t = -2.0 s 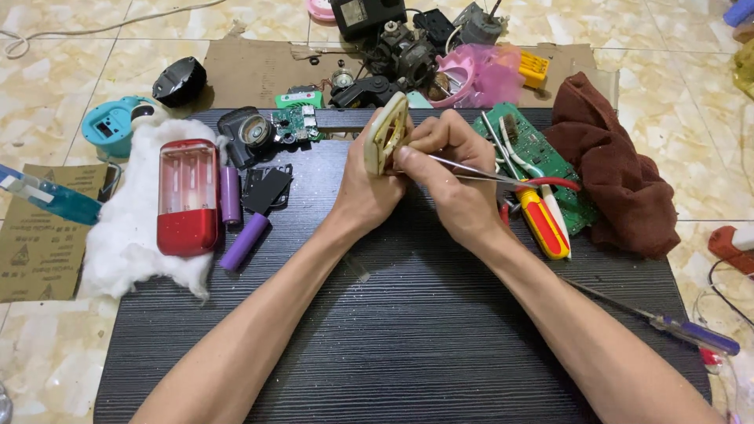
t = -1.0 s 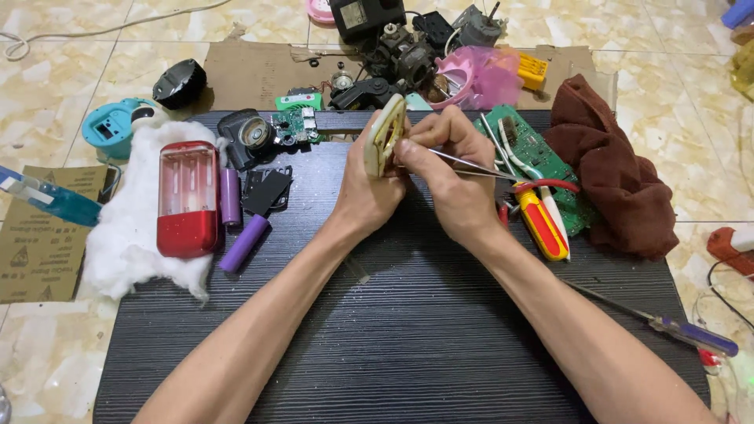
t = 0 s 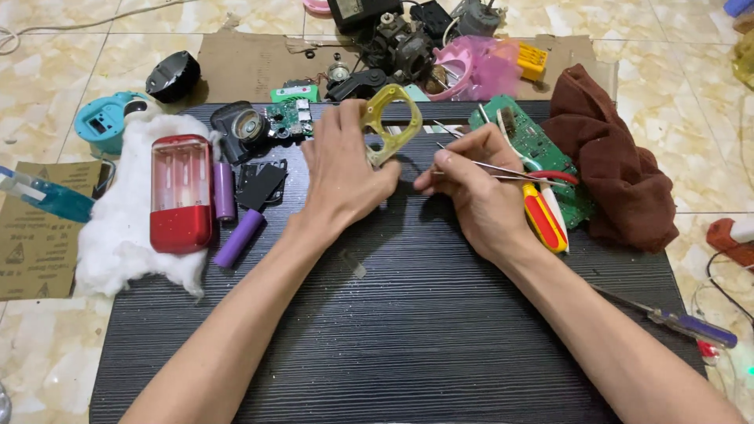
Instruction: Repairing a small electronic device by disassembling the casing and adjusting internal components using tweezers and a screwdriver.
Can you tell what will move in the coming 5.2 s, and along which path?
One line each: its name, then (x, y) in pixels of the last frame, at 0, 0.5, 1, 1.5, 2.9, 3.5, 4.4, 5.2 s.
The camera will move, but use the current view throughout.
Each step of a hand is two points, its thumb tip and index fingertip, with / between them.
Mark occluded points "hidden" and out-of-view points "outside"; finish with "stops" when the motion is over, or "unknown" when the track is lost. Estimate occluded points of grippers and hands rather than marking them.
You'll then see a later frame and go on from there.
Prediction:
yellowish plastic device casing: (388, 126) (395, 126) (371, 127) (373, 117) (392, 125) (356, 109) (384, 126) (366, 130)
metal tweezers: (489, 168) (487, 174) (482, 180) (487, 183) (482, 156) (466, 178) (444, 163) (441, 159)
left hand: (383, 170)/(371, 114) (401, 165)/(396, 105) (389, 165)/(408, 100) (414, 132)/(366, 103) (376, 147)/(375, 104) (303, 70)/(390, 84) (354, 96)/(412, 127) (323, 85)/(373, 88)
right hand: (437, 154)/(452, 149) (432, 160)/(446, 153) (425, 172)/(433, 160) (429, 169)/(449, 172) (447, 127)/(455, 140) (413, 165)/(422, 173) (403, 166)/(419, 172) (398, 164)/(418, 157)

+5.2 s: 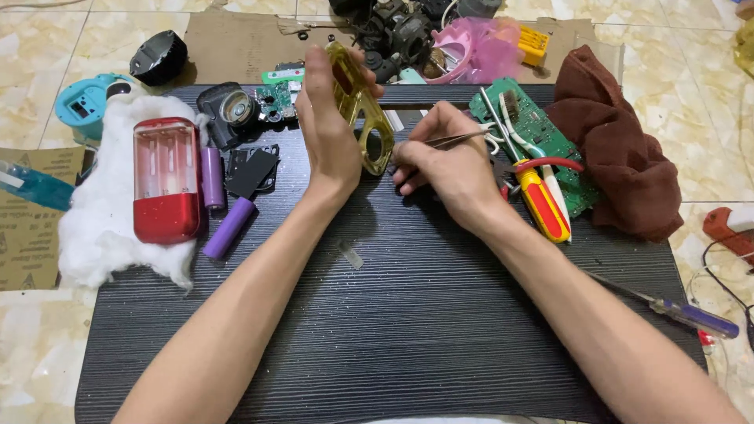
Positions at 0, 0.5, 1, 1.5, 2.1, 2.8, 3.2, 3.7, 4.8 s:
left hand: (312, 57)/(367, 64) (322, 38)/(384, 66) (319, 34)/(378, 66) (329, 31)/(385, 67) (324, 31)/(382, 67) (327, 32)/(383, 66) (329, 37)/(384, 67) (325, 34)/(382, 67) (324, 41)/(380, 67)
right hand: (393, 148)/(414, 140) (392, 145)/(414, 149) (393, 147)/(416, 152) (391, 150)/(415, 157) (390, 151)/(413, 157) (392, 147)/(417, 155) (390, 155)/(409, 162) (391, 148)/(414, 155) (391, 154)/(407, 164)

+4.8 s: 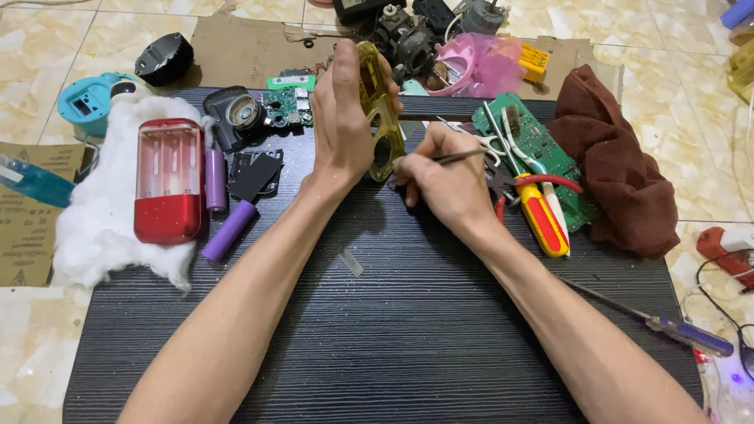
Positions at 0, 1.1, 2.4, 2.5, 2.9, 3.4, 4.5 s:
yellowish plastic device casing: (378, 112) (377, 113) (374, 116) (374, 115) (374, 116) (370, 109) (377, 131)
left hand: (342, 51)/(392, 78) (341, 51)/(391, 81) (336, 60)/(388, 81) (333, 60)/(386, 79) (332, 60)/(384, 77) (368, 73)/(373, 59) (389, 116)/(392, 102)
right hand: (398, 162)/(414, 173) (392, 168)/(409, 177) (393, 168)/(410, 177) (391, 168)/(409, 175) (396, 164)/(415, 170) (413, 143)/(429, 149) (423, 149)/(434, 152)

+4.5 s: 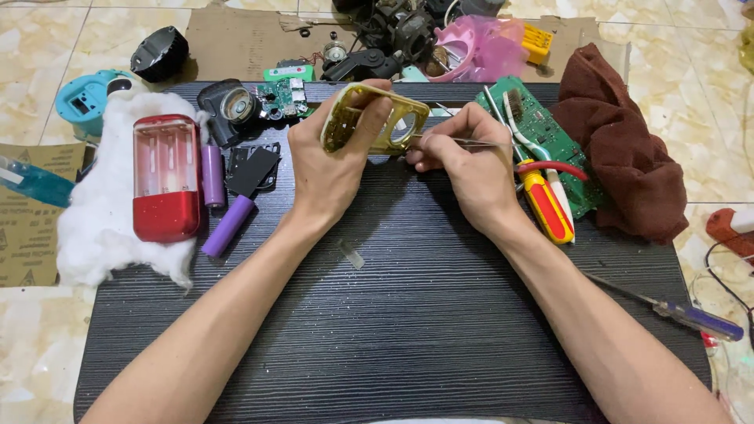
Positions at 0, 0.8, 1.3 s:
left hand: (386, 105)/(389, 89) (391, 101)/(389, 82) (360, 121)/(374, 88)
right hand: (423, 137)/(435, 140) (411, 148)/(420, 152) (418, 141)/(434, 150)

